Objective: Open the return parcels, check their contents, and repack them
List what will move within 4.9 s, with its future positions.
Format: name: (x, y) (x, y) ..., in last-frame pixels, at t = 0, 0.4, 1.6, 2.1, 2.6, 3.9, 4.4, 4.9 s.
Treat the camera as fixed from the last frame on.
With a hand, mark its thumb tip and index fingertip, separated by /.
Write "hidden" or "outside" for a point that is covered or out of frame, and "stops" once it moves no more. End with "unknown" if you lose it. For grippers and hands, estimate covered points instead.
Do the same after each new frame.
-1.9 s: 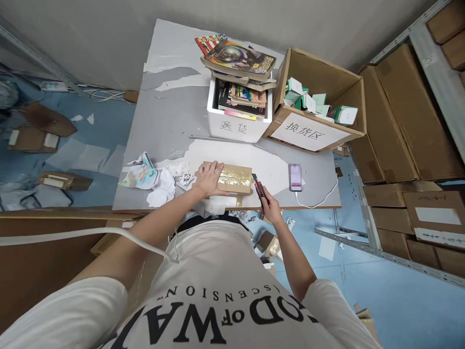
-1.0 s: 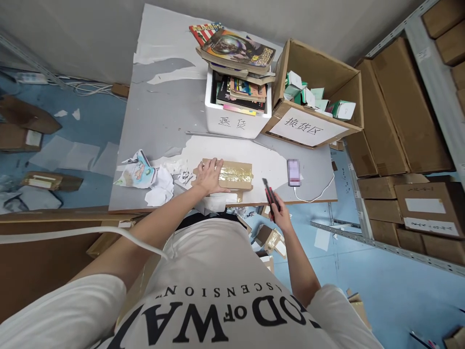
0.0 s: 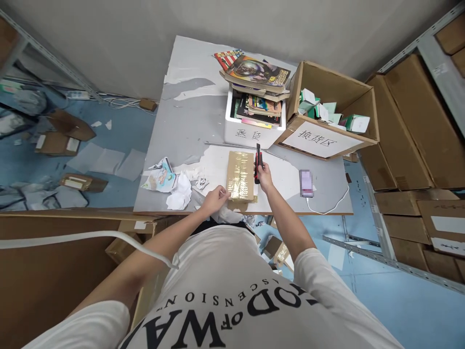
small cardboard box with shiny yellow tape: (240, 176) (240, 178) (241, 176) (239, 175) (239, 174) (239, 175) (288, 208) (301, 271)
red and black utility knife: (258, 164) (265, 187) hidden (279, 196) stops
bunch of crumpled packing paper: (169, 183) (169, 183) (169, 183) (169, 183) (176, 179) (219, 184) (260, 199) (286, 263)
left hand: (229, 193)/(225, 194) (234, 195)/(223, 181) (238, 180)/(226, 167) (224, 181)/(220, 171) (185, 201)/(190, 179) (218, 183)/(220, 178) (257, 208)/(263, 197) (290, 268)/(284, 245)
right hand: (260, 164)/(261, 164) (259, 189)/(264, 186) unknown

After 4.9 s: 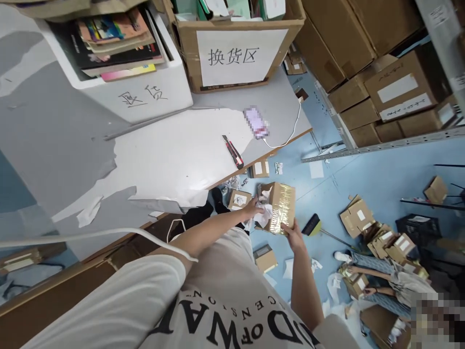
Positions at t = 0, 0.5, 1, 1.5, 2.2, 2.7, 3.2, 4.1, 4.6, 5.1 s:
left hand: (267, 213)/(259, 194) (264, 203)/(252, 194) (234, 192)/(228, 179) (140, 234)/(138, 223) (118, 328)/(120, 317) (152, 321)/(155, 314) (161, 284)/(166, 283) (174, 262)/(170, 267) (171, 264)/(172, 268) (160, 283)/(167, 277)
right hand: (281, 223)/(285, 214) (267, 217)/(269, 214) (251, 185)/(252, 177) (183, 189)/(180, 184) (59, 322)/(62, 316) (113, 288)/(116, 284) (143, 256)/(145, 254) (163, 245)/(161, 244) (161, 262)/(157, 258) (155, 263)/(154, 256)

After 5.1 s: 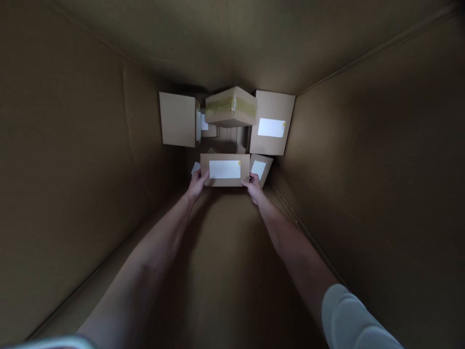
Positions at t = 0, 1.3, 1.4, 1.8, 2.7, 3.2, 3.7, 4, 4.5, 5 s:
cardboard parcel with white labels: (225, 170) hidden hidden hidden outside outside outside outside outside outside

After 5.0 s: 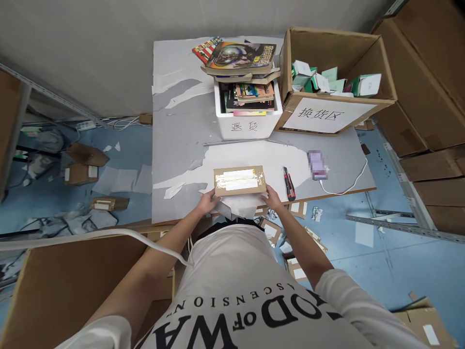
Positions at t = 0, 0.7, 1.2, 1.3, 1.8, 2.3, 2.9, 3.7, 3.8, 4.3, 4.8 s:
right hand: (261, 196)/(261, 185) (258, 184)/(261, 189) (263, 197)/(263, 190) (258, 203)/(259, 192) (260, 184)/(263, 186) (261, 179)/(261, 182) (259, 191)/(260, 187) (262, 198)/(260, 188) (260, 202)/(259, 191) (263, 181)/(264, 184) (282, 179)/(282, 179)

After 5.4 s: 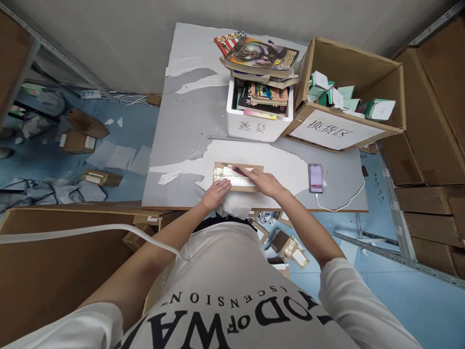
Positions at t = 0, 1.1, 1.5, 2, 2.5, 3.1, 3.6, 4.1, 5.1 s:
red and black utility knife: (246, 174) (279, 182) (287, 180) (275, 190) (274, 186) (272, 190) (273, 197) (292, 197) (263, 152)
left hand: (225, 192)/(234, 186) (225, 192)/(234, 187) (234, 195)/(234, 184) (236, 195)/(235, 165) (236, 194)/(235, 165) (235, 193)/(234, 166) (236, 193)/(234, 164) (235, 186)/(232, 161) (231, 201)/(229, 197)
right hand: (255, 180)/(245, 169) (294, 184)/(271, 180) (290, 190)/(287, 176) (275, 199)/(275, 187) (276, 193)/(279, 184) (272, 195)/(276, 184) (276, 207)/(275, 194) (290, 203)/(289, 198) (262, 150)/(262, 153)

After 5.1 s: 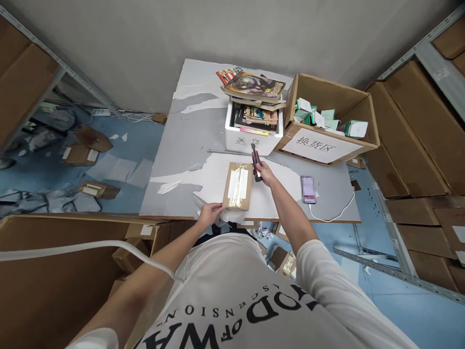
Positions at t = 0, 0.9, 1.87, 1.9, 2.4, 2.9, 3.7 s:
red and black utility knife: (256, 163) (259, 212) (266, 180) (266, 180) (269, 201) (269, 204) (280, 208)
left hand: (226, 209)/(225, 206) (237, 167)/(236, 163) (216, 192)/(211, 193) (215, 192)/(211, 193) (230, 203)/(231, 171) (231, 202)/(233, 174) (234, 200)/(234, 177)
right hand: (256, 162)/(256, 164) (259, 213)/(258, 210) (266, 180)/(265, 180) (266, 180)/(265, 180) (271, 205)/(273, 194) (271, 210)/(269, 197) (278, 210)/(282, 202)

